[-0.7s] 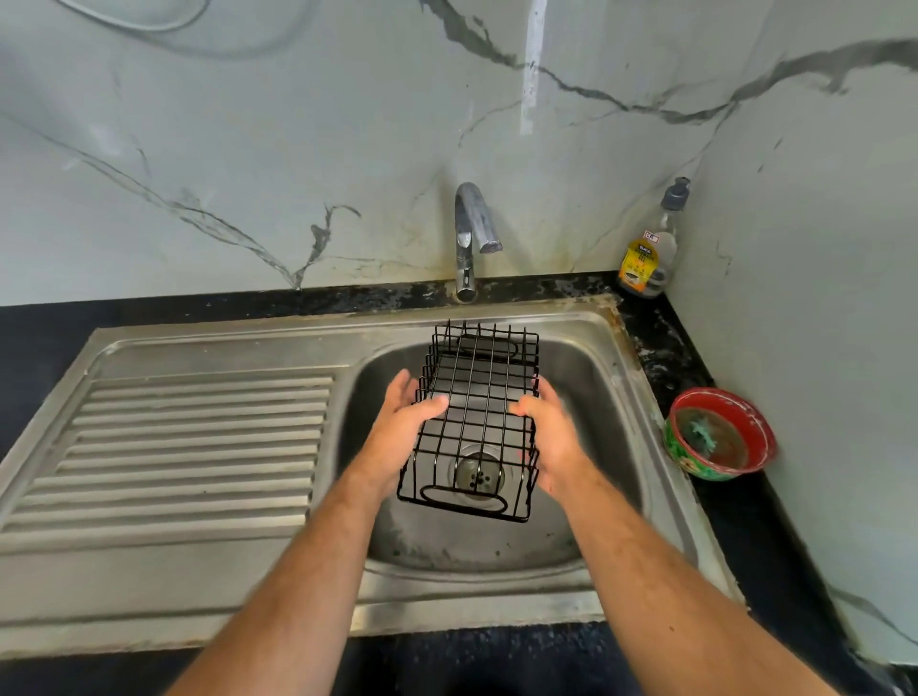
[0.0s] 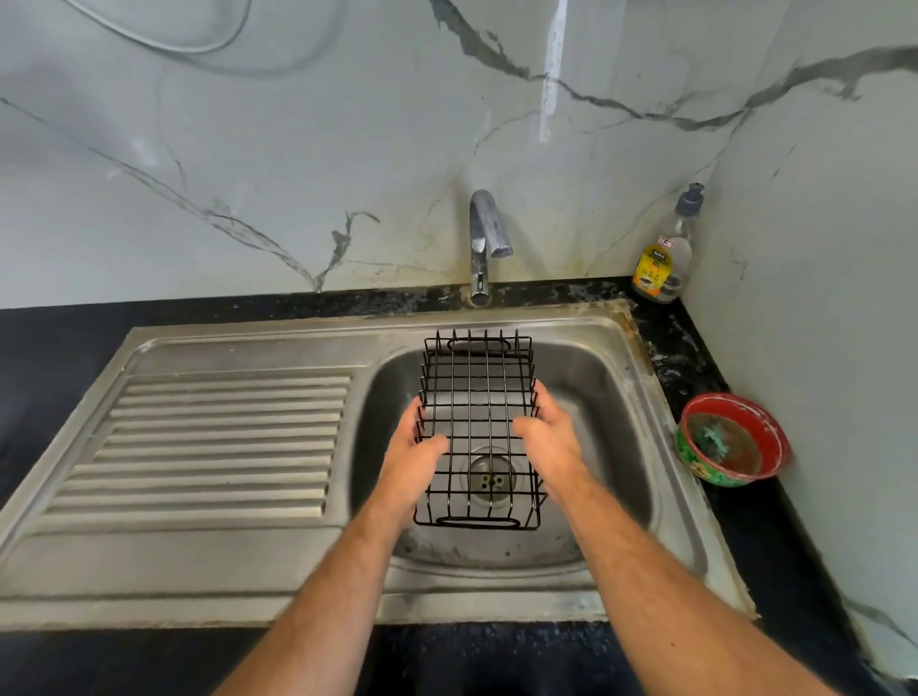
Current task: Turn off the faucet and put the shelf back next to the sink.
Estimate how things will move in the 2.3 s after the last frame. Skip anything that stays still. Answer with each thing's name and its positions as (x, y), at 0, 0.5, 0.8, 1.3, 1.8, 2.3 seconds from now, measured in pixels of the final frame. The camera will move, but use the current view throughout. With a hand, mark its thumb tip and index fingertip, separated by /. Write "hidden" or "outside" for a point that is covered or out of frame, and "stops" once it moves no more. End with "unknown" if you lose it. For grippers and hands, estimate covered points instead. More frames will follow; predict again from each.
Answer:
black wire shelf basket: (479, 429) (427, 419) (318, 409) (121, 438) (131, 445) (138, 448)
left hand: (444, 449)/(420, 396) (386, 440)/(372, 382) (251, 434)/(238, 377) (66, 455)/(73, 397) (76, 459)/(81, 403) (89, 459)/(101, 410)
right hand: (516, 431)/(537, 383) (461, 412)/(485, 355) (329, 404)/(368, 348) (152, 430)/(209, 379) (164, 439)/(212, 391) (166, 436)/(219, 397)

